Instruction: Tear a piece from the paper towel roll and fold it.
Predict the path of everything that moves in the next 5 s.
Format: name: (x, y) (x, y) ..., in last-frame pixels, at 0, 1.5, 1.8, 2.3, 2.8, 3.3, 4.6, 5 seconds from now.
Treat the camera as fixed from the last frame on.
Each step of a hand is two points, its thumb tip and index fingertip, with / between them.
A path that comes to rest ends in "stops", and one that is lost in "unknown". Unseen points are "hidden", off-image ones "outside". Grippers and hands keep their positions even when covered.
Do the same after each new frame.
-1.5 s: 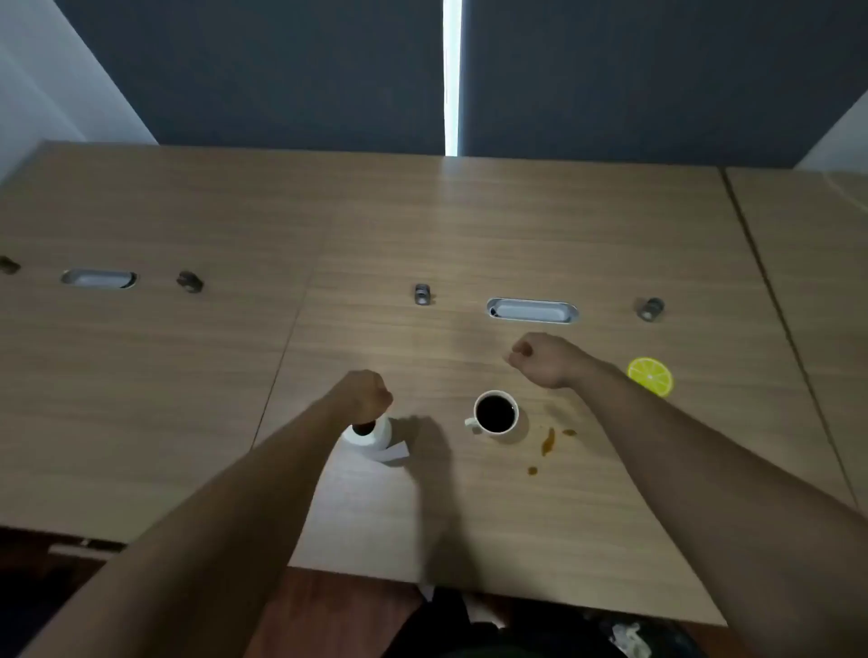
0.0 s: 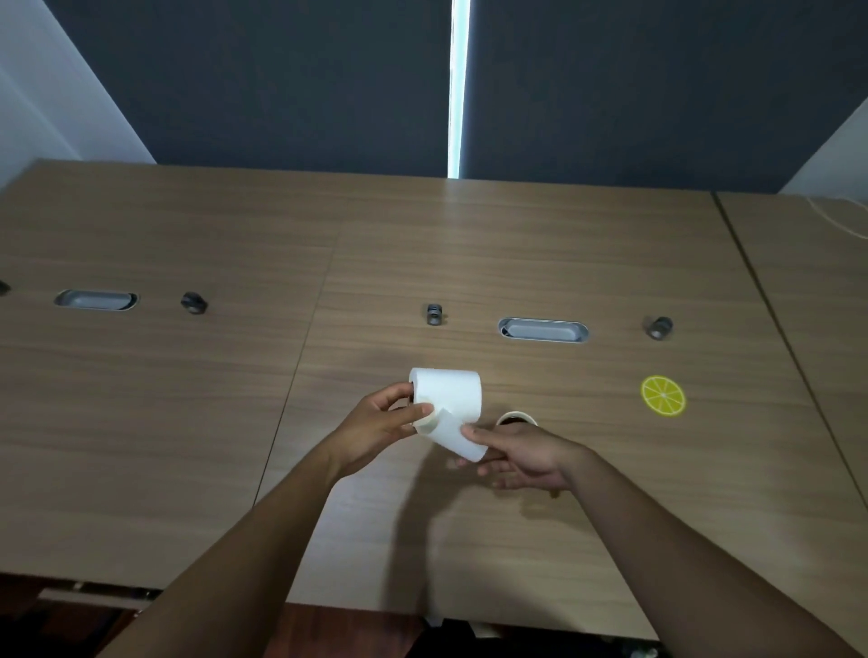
white paper towel roll: (446, 393) (432, 400) (416, 473) (399, 517) (371, 484) (391, 486) (400, 480) (400, 480)
white paper towel piece: hidden (473, 496) (526, 429) (533, 377) (534, 386) (518, 408) (530, 435) (535, 434)
left hand: (427, 408)/(432, 393) (412, 386)/(423, 388) (411, 426)/(427, 426) (412, 493)/(390, 502) (382, 491)/(373, 494) (398, 464)/(374, 478) (510, 407)/(516, 398) (522, 407)/(525, 398)
right hand: (461, 429)/(457, 448) (490, 478)/(474, 487) (535, 432)/(517, 417) (536, 395)/(517, 369) (564, 384)/(548, 366) (556, 391)/(540, 379) (551, 418)/(543, 416) (554, 422)/(552, 411)

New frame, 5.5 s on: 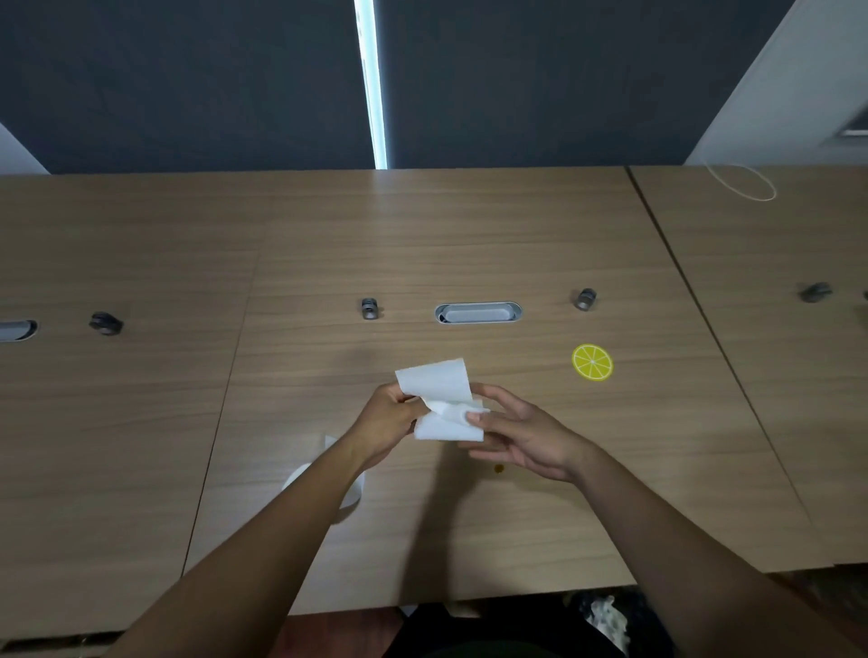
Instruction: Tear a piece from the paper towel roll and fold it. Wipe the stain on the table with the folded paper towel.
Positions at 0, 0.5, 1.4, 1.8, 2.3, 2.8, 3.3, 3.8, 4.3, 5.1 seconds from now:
white paper towel piece: (443, 402) (455, 413) (535, 404) (543, 395) (550, 401) (536, 399) (534, 400) (528, 406) (516, 422) (509, 442)
white cup of coffee: (446, 428) (446, 428) (458, 415) (456, 415) (459, 406) (465, 396) (460, 401) (451, 413) (448, 422) (451, 431)
left hand: (438, 404)/(444, 390) (442, 400)/(448, 388) (425, 437)/(425, 437) (435, 430)/(427, 444) (433, 418)/(440, 428) (436, 407)/(443, 417) (431, 412)/(437, 424) (421, 425)/(423, 441) (420, 434)/(421, 449) (422, 440)/(422, 455)
right hand: (471, 418)/(463, 395) (490, 408)/(472, 409) (549, 402)/(543, 398) (560, 395)/(559, 405) (575, 404)/(556, 387) (530, 434)/(537, 411) (517, 420)/(535, 405) (510, 432)/(518, 413) (507, 454)/(506, 434) (501, 477)/(497, 450)

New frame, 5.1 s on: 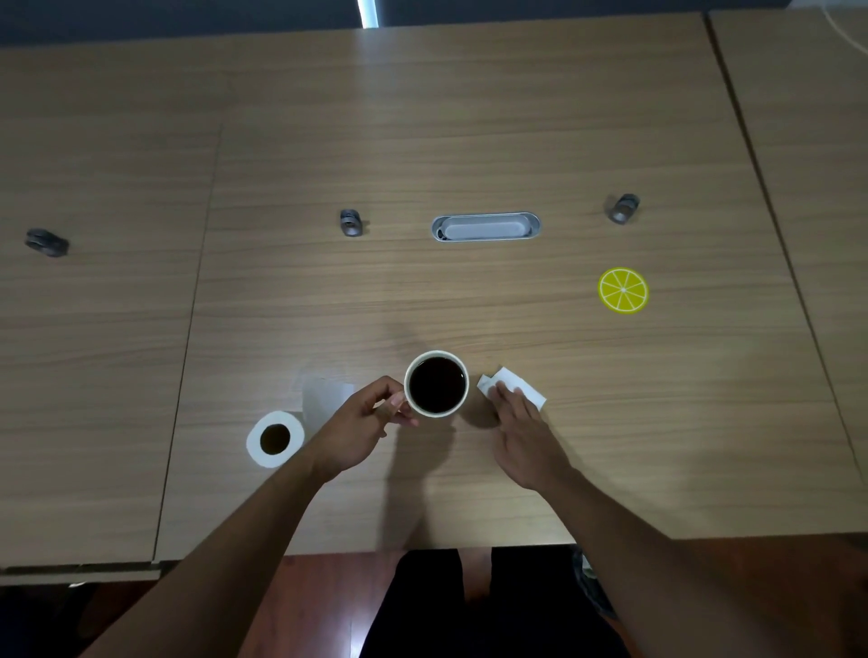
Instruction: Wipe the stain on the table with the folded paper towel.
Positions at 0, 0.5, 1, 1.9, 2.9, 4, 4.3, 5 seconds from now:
white paper towel piece: (511, 388) (506, 399) (505, 406) (507, 339) (536, 384) (531, 373) (512, 389) (506, 389)
white cup of coffee: (437, 384) (438, 382) (441, 383) (428, 380) (427, 387) (427, 402) (425, 398) (432, 390)
left hand: (401, 393)/(402, 410) (404, 391)/(406, 407) (407, 393)/(408, 408) (396, 390)/(398, 409) (396, 398)/(399, 415) (398, 417)/(400, 433) (397, 414)/(405, 429) (407, 406)/(414, 420)
right hand: (499, 429)/(497, 395) (493, 447)/(491, 406) (478, 458)/(490, 411) (487, 399)/(497, 351) (518, 426)/(528, 395) (499, 415)/(522, 380) (496, 449)/(504, 404) (516, 420)/(517, 402)

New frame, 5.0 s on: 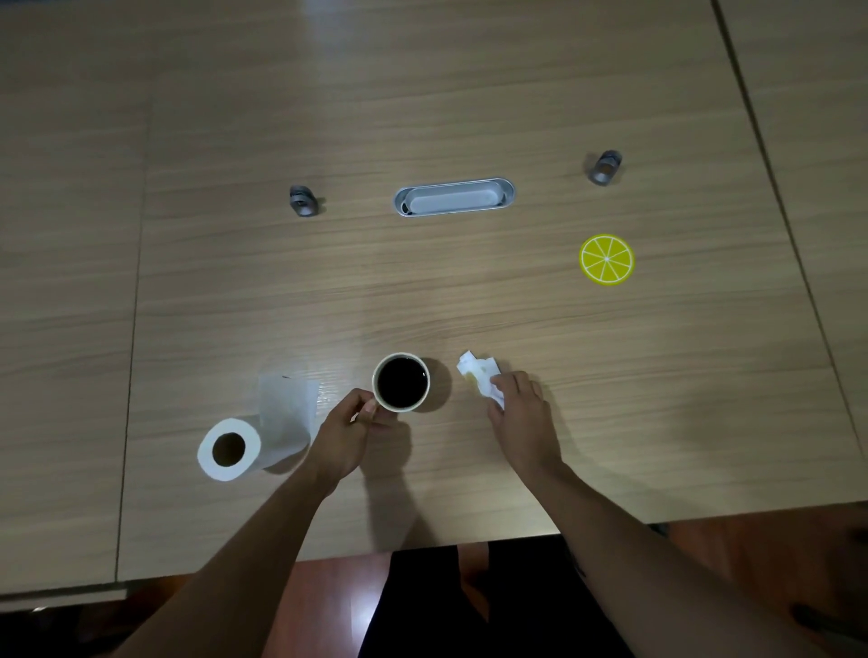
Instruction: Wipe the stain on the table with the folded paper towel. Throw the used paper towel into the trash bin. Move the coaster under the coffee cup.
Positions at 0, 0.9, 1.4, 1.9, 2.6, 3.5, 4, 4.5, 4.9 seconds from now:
white paper towel piece: (483, 376) (525, 472) (650, 591) (699, 617) (715, 603) hidden hidden hidden hidden
left hand: (374, 403)/(383, 417) (426, 483)/(434, 482) (624, 552)/(634, 553) (673, 590)/(687, 591) (693, 541)/(694, 541) (485, 298)/(496, 297) (365, 365)/(371, 358) (374, 394)/(383, 405) (380, 390)/(388, 407)
right hand: (495, 408)/(496, 389) (537, 493)/(534, 492) (675, 599)/(661, 589) (728, 632)/(711, 626) (764, 599)/(748, 591) (654, 322)/(649, 312) (576, 290)/(615, 254) (566, 283)/(608, 247) (571, 285)/(610, 244)

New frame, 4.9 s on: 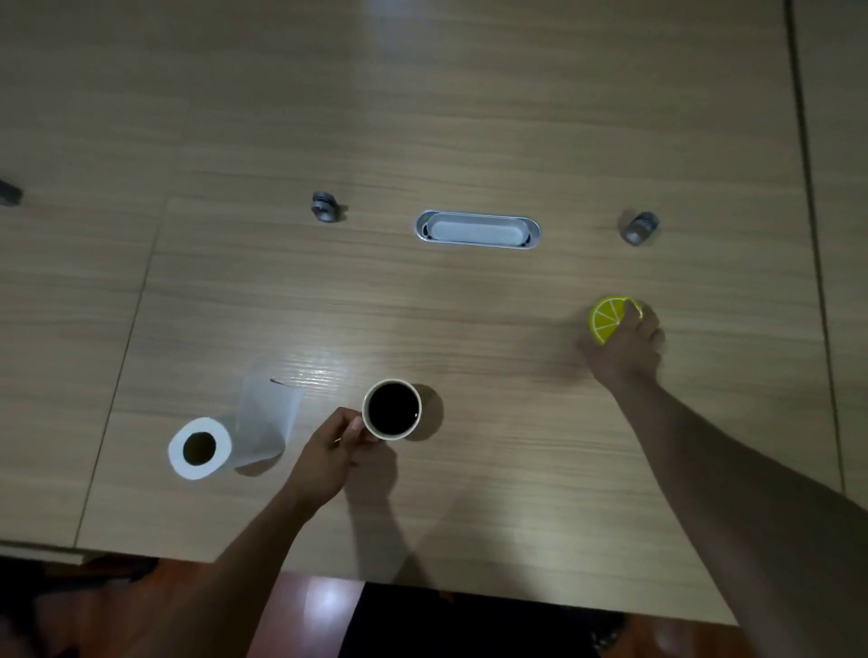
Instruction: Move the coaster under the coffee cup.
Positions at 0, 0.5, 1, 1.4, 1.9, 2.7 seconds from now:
white cup of coffee: (392, 410) (394, 407) (395, 389) (399, 378) (405, 362) (405, 367)
yellow lemon-slice coaster: (616, 320) (595, 329) (497, 367) (403, 398) stops
left hand: (360, 418)/(365, 436) (362, 417)/(369, 434) (360, 401)/(369, 419) (364, 391)/(372, 409) (372, 374)/(379, 390) (360, 390)/(362, 393)
right hand: (578, 344)/(628, 310) (572, 350)/(610, 310) (506, 365)/(520, 336) (475, 379)/(472, 353) (462, 391)/(459, 364) (470, 429)/(478, 398)

